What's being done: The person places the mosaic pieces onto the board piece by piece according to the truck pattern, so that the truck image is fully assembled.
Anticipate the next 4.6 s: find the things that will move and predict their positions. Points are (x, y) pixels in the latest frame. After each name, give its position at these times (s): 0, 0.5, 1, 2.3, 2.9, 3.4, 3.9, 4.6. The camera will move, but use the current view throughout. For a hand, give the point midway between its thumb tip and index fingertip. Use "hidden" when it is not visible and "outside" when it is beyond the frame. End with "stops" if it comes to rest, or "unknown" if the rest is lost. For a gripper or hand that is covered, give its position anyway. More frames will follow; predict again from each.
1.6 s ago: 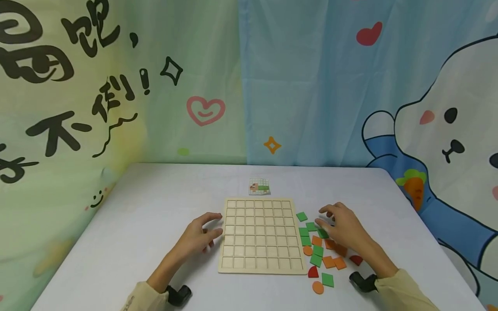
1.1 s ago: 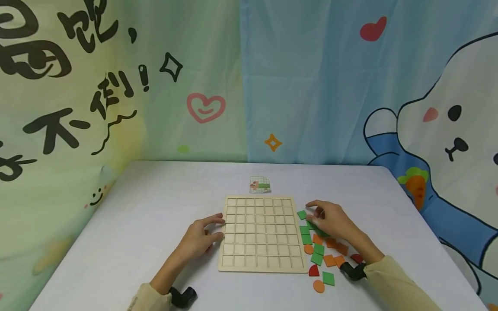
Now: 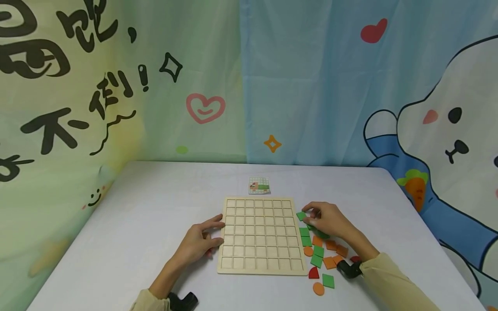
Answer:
green square mosaic tile: (301, 216) (301, 215) (302, 214) (299, 221) (293, 228) stops
right hand: (307, 215) (307, 215) (308, 214) (304, 221) (299, 227) (297, 229) (297, 230) (308, 222)

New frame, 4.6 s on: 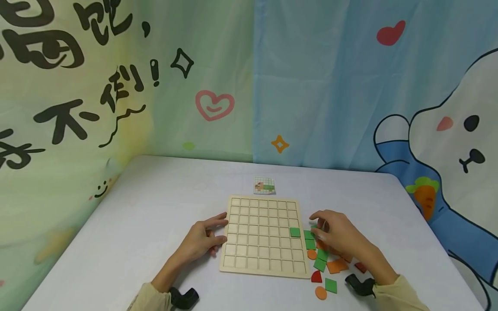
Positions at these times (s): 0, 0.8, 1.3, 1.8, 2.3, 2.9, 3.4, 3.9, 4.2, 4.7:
green square mosaic tile: (314, 225) (316, 229) (316, 228) (313, 231) (302, 238) (300, 241) stops
right hand: (313, 225) (321, 229) (321, 229) (317, 232) (307, 238) (304, 241) stops

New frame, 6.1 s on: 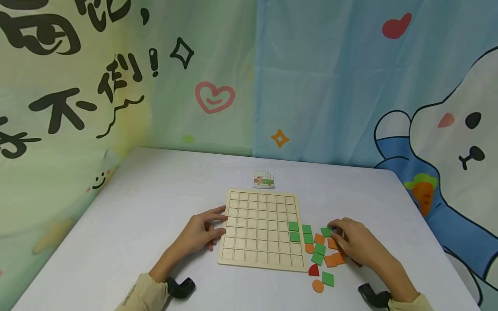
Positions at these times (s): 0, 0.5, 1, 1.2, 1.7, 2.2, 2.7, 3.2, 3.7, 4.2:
green square mosaic tile: (327, 232) (327, 232) (327, 232) (327, 231) (315, 228) (302, 231) (294, 232) (290, 227) (286, 226) (283, 225)
right hand: (332, 230) (333, 232) (333, 232) (333, 230) (320, 229) (307, 231) (299, 232) (296, 228) (292, 226) (290, 225)

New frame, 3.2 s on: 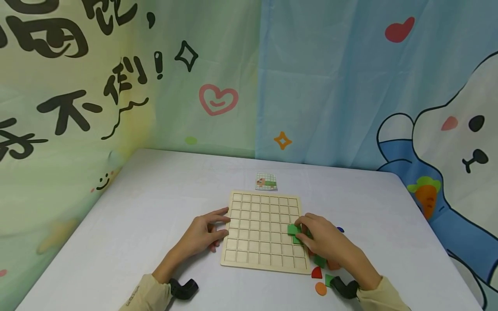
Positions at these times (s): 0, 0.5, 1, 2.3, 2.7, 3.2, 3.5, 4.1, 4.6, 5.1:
right hand: (299, 230) (295, 228) (293, 227) (321, 235) (331, 239) (330, 249) stops

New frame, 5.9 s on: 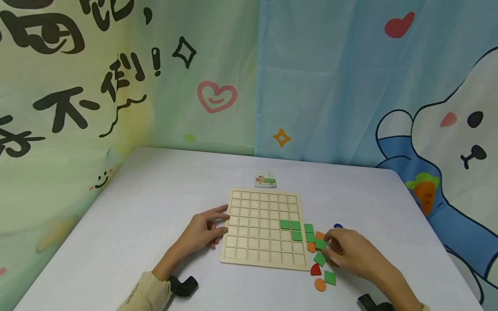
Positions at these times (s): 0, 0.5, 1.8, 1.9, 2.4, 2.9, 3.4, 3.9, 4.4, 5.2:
green square mosaic tile: (321, 244) (308, 237) (289, 235) stops
right hand: (325, 246) (313, 241) (296, 235) (295, 235) (294, 235) (293, 235) (293, 235) (308, 243) (321, 256) (325, 259)

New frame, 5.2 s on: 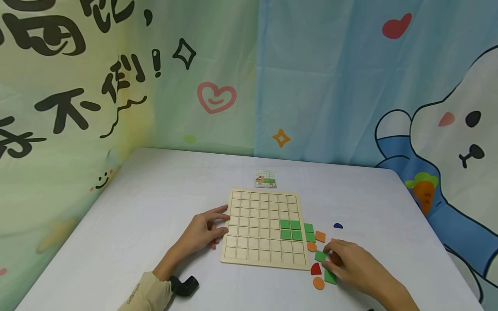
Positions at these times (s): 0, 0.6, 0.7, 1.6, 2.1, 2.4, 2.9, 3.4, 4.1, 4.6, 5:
green square mosaic tile: (321, 257) (322, 254) (322, 252) (288, 234) (280, 234) (277, 233) stops
right hand: (325, 258) (327, 256) (326, 254) (296, 235) (287, 234) (284, 234) (283, 233) (284, 233) (303, 242) (321, 259) (330, 270)

